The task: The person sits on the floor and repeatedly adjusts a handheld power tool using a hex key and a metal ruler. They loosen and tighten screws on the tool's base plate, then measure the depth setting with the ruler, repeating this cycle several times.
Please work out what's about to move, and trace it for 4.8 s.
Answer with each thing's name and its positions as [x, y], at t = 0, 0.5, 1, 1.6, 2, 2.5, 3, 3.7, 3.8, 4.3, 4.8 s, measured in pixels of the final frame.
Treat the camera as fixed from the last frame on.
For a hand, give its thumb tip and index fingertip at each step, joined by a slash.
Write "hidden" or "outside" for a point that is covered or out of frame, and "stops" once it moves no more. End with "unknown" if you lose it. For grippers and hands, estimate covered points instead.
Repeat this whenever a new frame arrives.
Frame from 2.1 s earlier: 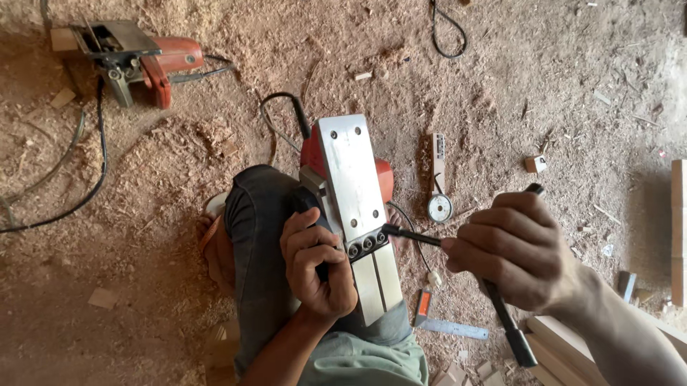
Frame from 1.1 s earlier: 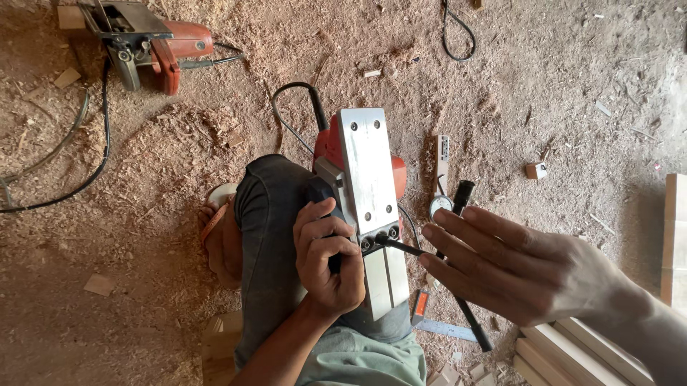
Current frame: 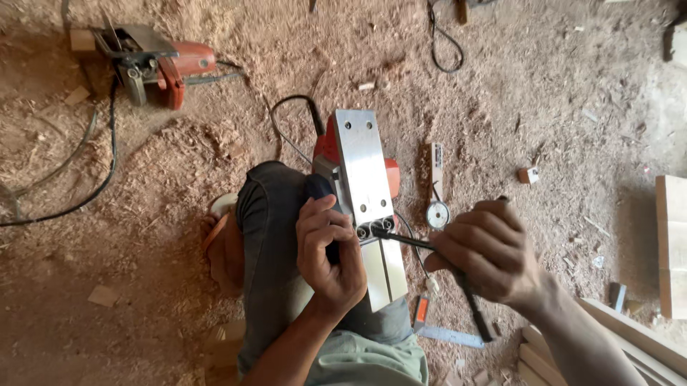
red electric hand planer with silver base plate: [363, 199] [361, 200] [362, 200] [369, 195] [369, 188] [366, 189] [368, 190] [375, 200] [377, 199] [372, 193] [376, 176]
black three-way socket wrench: [456, 254] [426, 239] [408, 236] [461, 173] [450, 219] [425, 222] [420, 244] [515, 184] [488, 124] [423, 157] [408, 145]
left hand: [348, 228]/[345, 234] [344, 228]/[339, 232] [344, 230]/[340, 234] [370, 249]/[371, 252] [357, 224]/[355, 229] [354, 223]/[352, 230] [352, 222]/[348, 231] [347, 231]/[343, 230] [344, 226]/[336, 225] [328, 183]/[323, 172] [345, 182]/[337, 166]
right hand: [422, 260]/[434, 241] [410, 237]/[397, 229] [400, 227]/[389, 222] [457, 160]/[446, 182] [434, 229]/[435, 220] [427, 225]/[408, 218] [402, 222]/[415, 226] [487, 148]/[483, 160] [480, 124]/[473, 124] [415, 151]/[406, 156] [409, 137]/[397, 143]

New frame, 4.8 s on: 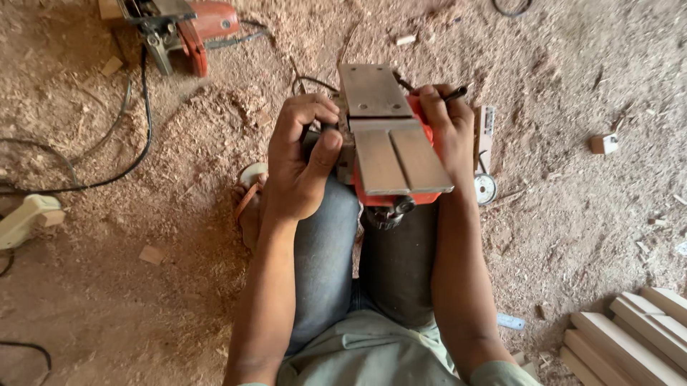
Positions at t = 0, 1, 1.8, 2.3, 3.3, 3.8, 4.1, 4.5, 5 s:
red electric hand planer with silver base plate: [384, 134] [386, 129] [382, 130] [381, 129] [379, 127] [380, 128] [382, 150] [366, 175] [362, 178]
black three-way socket wrench: [429, 99] [429, 93] [424, 94] [423, 94] [421, 92] [422, 93] [422, 98] [488, 152] [474, 209]
left hand: [335, 136]/[332, 120] [343, 136]/[338, 122] [339, 138]/[334, 123] [338, 137]/[333, 123] [336, 134]/[331, 121] [336, 135]/[331, 123] [346, 175]/[339, 166] [346, 219]/[335, 226] [343, 226]/[339, 235]
right hand: [430, 89]/[417, 98] [427, 83]/[409, 95] [423, 84]/[406, 97] [422, 84]/[405, 97] [421, 83]/[404, 95] [421, 83]/[403, 95] [423, 95]/[407, 99] [484, 149]/[478, 131] [437, 219]/[421, 206]

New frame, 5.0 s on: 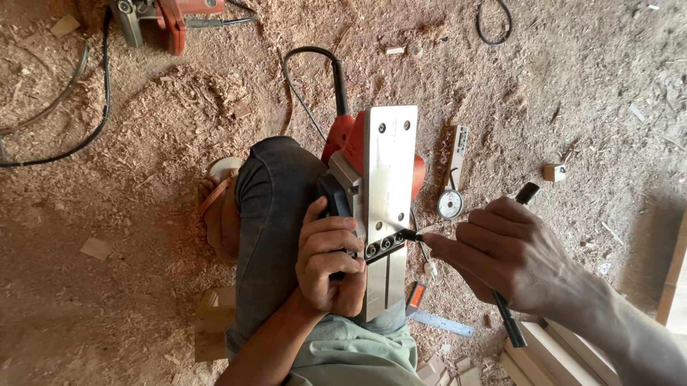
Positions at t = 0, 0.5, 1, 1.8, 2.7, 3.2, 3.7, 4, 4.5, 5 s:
black three-way socket wrench: [483, 249] [479, 247] [476, 245] [467, 244] [473, 257] [460, 251] [460, 251] [468, 264] [457, 241] [448, 247]
left hand: [354, 253]/[351, 264] [353, 251]/[351, 262] [354, 247]/[352, 260] [361, 253]/[364, 261] [363, 242]/[364, 251] [365, 242]/[367, 252] [368, 244]/[368, 252] [366, 239]/[361, 251] stops
right hand: [444, 252]/[432, 239] [438, 254]/[430, 246] [426, 252]/[445, 249] [437, 212]/[452, 247] [460, 227]/[464, 261] [425, 247]/[459, 258] [434, 236]/[453, 267] [453, 246]/[460, 266] [412, 256]/[452, 245] [415, 226]/[437, 259]

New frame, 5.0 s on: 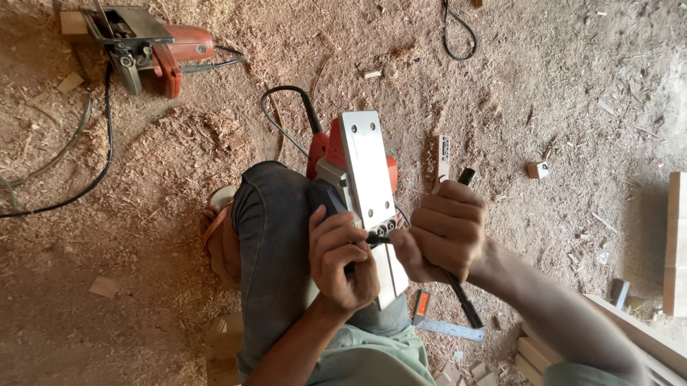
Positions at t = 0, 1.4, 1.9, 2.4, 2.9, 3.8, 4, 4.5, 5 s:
red electric hand planer with silver base plate: [366, 200] [367, 209] [355, 209] [366, 211] [362, 210] [356, 211] stops
metal try square ruler with orange handle: [436, 326] [436, 326] [461, 312] [494, 285] [446, 210] [394, 207] [389, 208] [390, 210] [388, 216]
left hand: [362, 241]/[359, 253] [336, 256]/[324, 236] [335, 254]/[323, 237] [335, 244]/[332, 238] [339, 236]/[338, 240] [339, 232]/[336, 240] [340, 233]/[337, 241] [336, 236]/[335, 247] [333, 239]/[332, 250]
right hand: [403, 225]/[427, 253] [436, 238]/[426, 248] [431, 284]/[443, 289] [476, 274]/[497, 274] [522, 285]/[500, 258] [500, 274]/[472, 252] [497, 274]/[469, 252] [486, 272]/[472, 257] [476, 274]/[471, 259]

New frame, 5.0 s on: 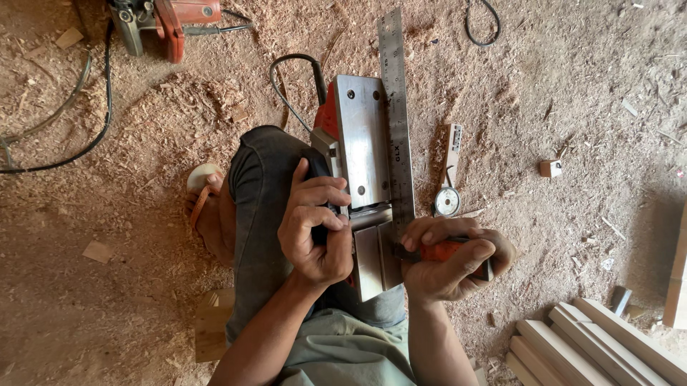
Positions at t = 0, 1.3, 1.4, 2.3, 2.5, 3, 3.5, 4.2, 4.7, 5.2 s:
metal try square ruler with orange handle: [400, 165] [364, 176] [359, 176] [340, 180] [340, 182] [339, 183] [343, 182] [339, 182] [342, 180] [345, 180]
left hand: [336, 209]/[334, 219] [348, 207]/[335, 200] stops
right hand: [482, 253]/[477, 238] [480, 284]/[459, 259] [479, 282]/[457, 257] [471, 270]/[455, 252] [470, 271]/[452, 254] [474, 271]/[458, 250] [469, 270]/[456, 251] [458, 266]/[452, 252] [461, 265]/[450, 256] [469, 267]/[459, 250]

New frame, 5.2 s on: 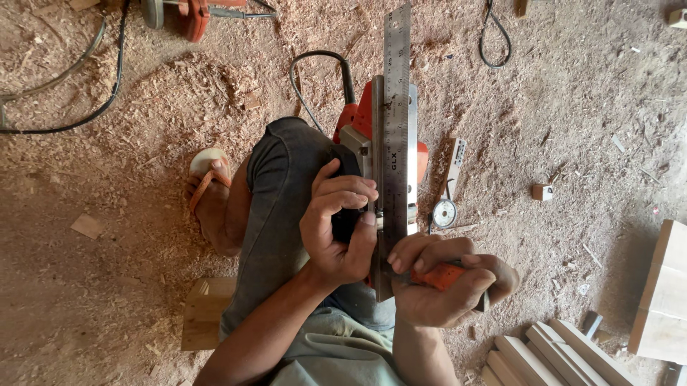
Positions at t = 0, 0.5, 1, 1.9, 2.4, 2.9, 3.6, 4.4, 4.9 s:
red electric hand planer with silver base plate: [378, 178] [375, 179] [371, 179] [369, 179] [366, 179] stops

